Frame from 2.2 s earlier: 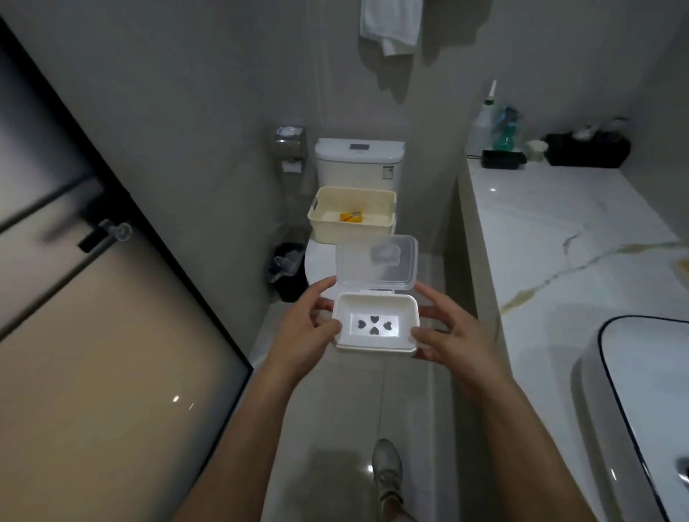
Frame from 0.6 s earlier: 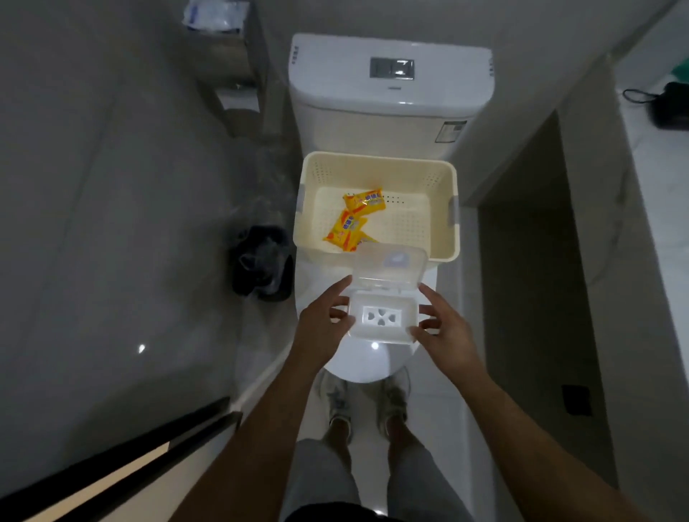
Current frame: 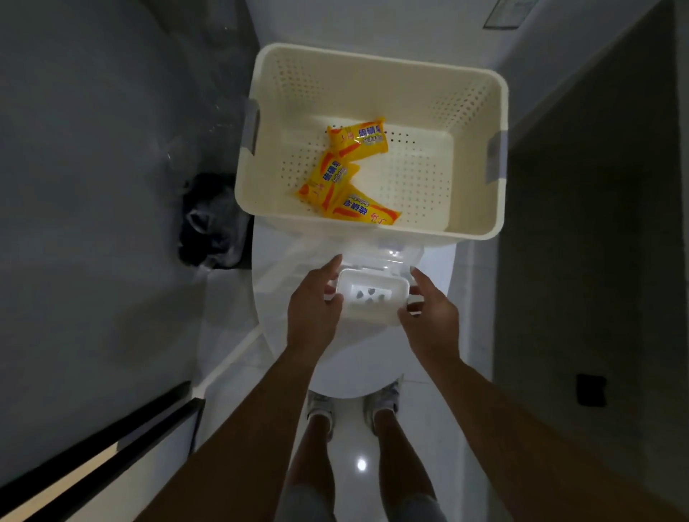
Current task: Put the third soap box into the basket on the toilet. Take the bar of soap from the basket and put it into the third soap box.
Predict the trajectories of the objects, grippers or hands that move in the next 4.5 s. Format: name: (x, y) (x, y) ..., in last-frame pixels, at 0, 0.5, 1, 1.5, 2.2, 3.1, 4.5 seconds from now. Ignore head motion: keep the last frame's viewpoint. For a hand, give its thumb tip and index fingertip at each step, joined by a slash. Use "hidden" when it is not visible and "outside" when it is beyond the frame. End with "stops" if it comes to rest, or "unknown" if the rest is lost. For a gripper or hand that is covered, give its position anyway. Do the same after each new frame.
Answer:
yellow wrapped soap bar: (327, 180) (327, 180) (327, 180) (334, 176) (329, 175) (392, 193) (370, 284)
left hand: (339, 296)/(337, 256) (341, 285)/(331, 247) (335, 236)/(335, 217) (319, 187)/(309, 179) (317, 180)/(307, 178) (365, 191)/(354, 163) (347, 292)/(345, 259)
right hand: (396, 300)/(412, 271) (398, 288)/(408, 256) (459, 245)/(464, 216) (386, 175)/(373, 167) (356, 174)/(349, 163) (419, 201)/(431, 189) (393, 292)/(395, 266)

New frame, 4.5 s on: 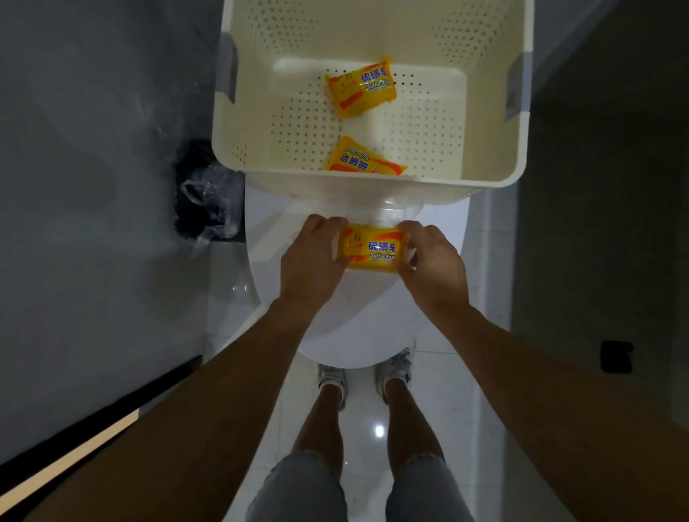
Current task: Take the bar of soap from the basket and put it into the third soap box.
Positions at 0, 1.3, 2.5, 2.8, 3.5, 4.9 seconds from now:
white soap box with clear lid: (374, 239) (376, 248) outside hidden hidden hidden
yellow wrapped soap bar: (372, 248) (374, 248) outside hidden hidden hidden
left hand: (348, 257)/(344, 221) (343, 253)/(335, 236) (627, 64)/outside unknown
right hand: (398, 255)/(400, 227) (424, 261)/(421, 244) outside unknown

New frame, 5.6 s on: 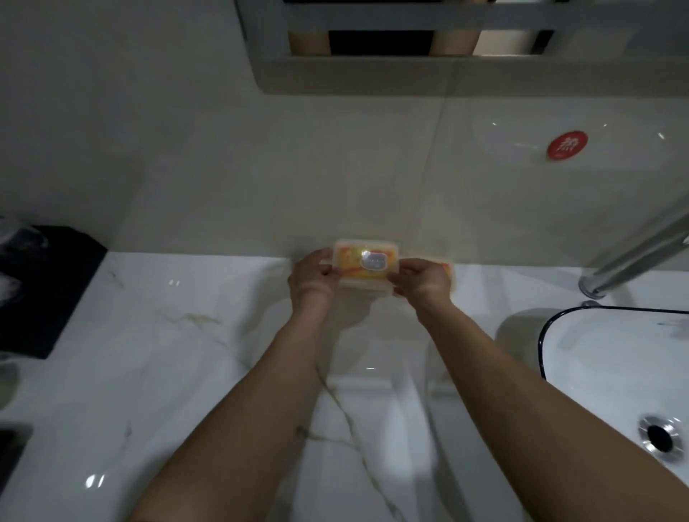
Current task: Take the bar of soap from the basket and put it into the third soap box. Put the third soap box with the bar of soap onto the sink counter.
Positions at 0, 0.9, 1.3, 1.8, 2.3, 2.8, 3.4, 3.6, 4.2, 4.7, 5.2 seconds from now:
white soap box with clear lid: (366, 262) (366, 264) (371, 276) (371, 276) (371, 276) hidden hidden hidden hidden hidden hidden
left hand: (338, 270)/(336, 255) (345, 266)/(336, 247) (394, 265)/(386, 243) (588, 406)/(576, 330) outside unknown
right hand: (385, 278)/(389, 269) (389, 265)/(399, 257) (452, 273)/(468, 246) outside unknown

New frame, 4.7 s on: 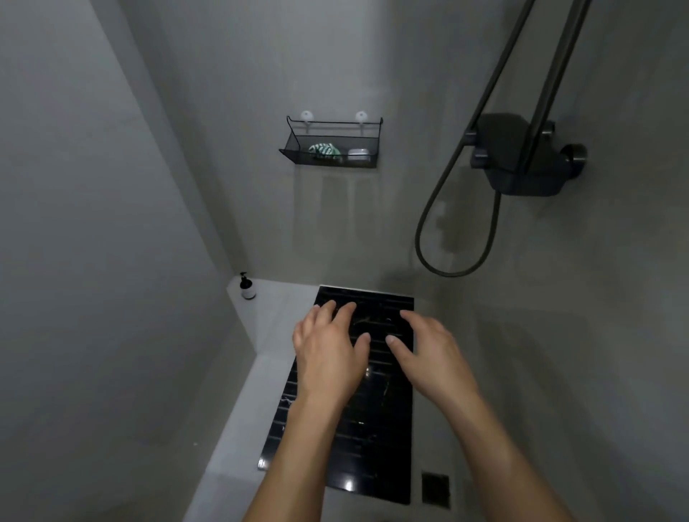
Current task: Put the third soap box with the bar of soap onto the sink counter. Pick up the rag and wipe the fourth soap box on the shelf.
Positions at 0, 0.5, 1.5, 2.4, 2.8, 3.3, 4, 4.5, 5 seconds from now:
white soap box with clear lid: (358, 156) (358, 156) (358, 156) (358, 156) (359, 152) (349, 137) (350, 133) (346, 127) (334, 122)
green and white striped rag: (325, 152) (325, 152) (325, 152) (325, 152) (325, 152) (325, 152) (325, 152) (315, 135) (327, 109)
left hand: (365, 327)/(349, 295) (345, 252)/(331, 232) (304, 160)/(300, 150) (339, 138)/(336, 136) (354, 146)/(348, 153) (344, 132)/(345, 129) (325, 131)/(330, 125) (309, 130)/(310, 125) (321, 104)/(326, 103)
right hand: (391, 333)/(404, 306) (363, 257)/(371, 244) (323, 158)/(333, 151) (360, 143)/(365, 148) (362, 146)/(363, 151) (352, 134)/(355, 135) (355, 122)/(358, 130) (352, 119)/(354, 124) (338, 115)/(341, 116)

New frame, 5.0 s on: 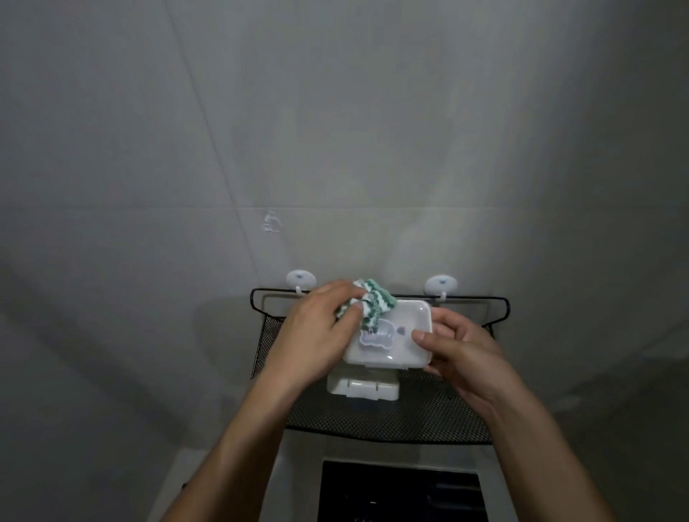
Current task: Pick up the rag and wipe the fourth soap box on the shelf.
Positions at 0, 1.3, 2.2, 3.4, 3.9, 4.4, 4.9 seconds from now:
white soap box with clear lid: (389, 334) (383, 342) (407, 298) (417, 300) (398, 312) (421, 289) (404, 297)
green and white striped rag: (369, 302) (405, 309) (364, 315) (379, 304) (386, 266) (381, 289) (319, 276)
left hand: (358, 305)/(368, 290) (398, 306)/(418, 285) (366, 308)/(354, 291) (375, 309)/(369, 278) (383, 269)/(384, 238) (380, 292)/(377, 270) (301, 266)/(295, 265)
right hand: (412, 338)/(408, 316) (410, 340)/(404, 310) (426, 310)/(424, 292) (431, 302)/(421, 293) (416, 308)/(404, 298) (430, 296)/(429, 288) (418, 305)/(414, 295)

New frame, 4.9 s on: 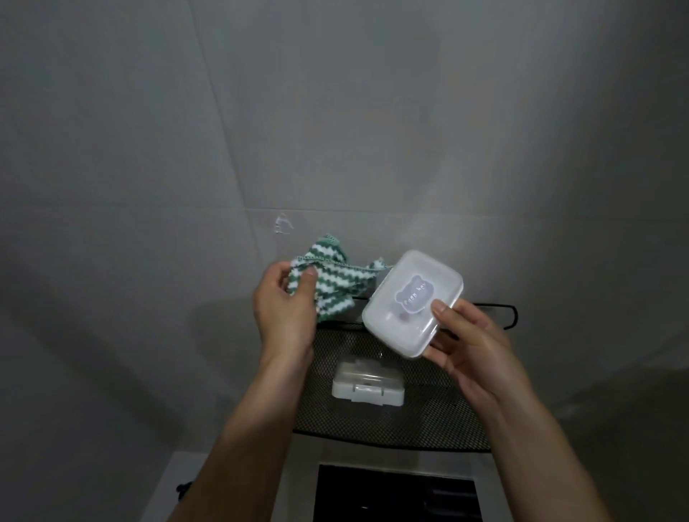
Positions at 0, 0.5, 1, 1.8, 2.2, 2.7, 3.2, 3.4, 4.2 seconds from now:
white soap box with clear lid: (413, 302) (420, 300) (431, 290) (413, 287) (409, 298) (417, 322) (416, 304) (416, 305) (429, 314)
green and white striped rag: (328, 279) (327, 278) (374, 312) (351, 310) (344, 286) (426, 285) (381, 285) (393, 297) (362, 363)
left hand: (311, 268)/(305, 267) (313, 264)/(304, 256) (379, 307)/(370, 298) (361, 300)/(347, 289) (355, 296)/(349, 279) (409, 313)/(431, 283) (373, 309)/(379, 281) (386, 332)/(394, 304) (360, 372)/(363, 337)
right hand: (430, 310)/(425, 300) (440, 305)/(429, 296) (438, 296)/(433, 290) (437, 318)/(439, 290) (443, 316)/(447, 281) (424, 324)/(429, 288) (432, 323)/(442, 284) (428, 320)/(439, 278) (457, 320)/(457, 290)

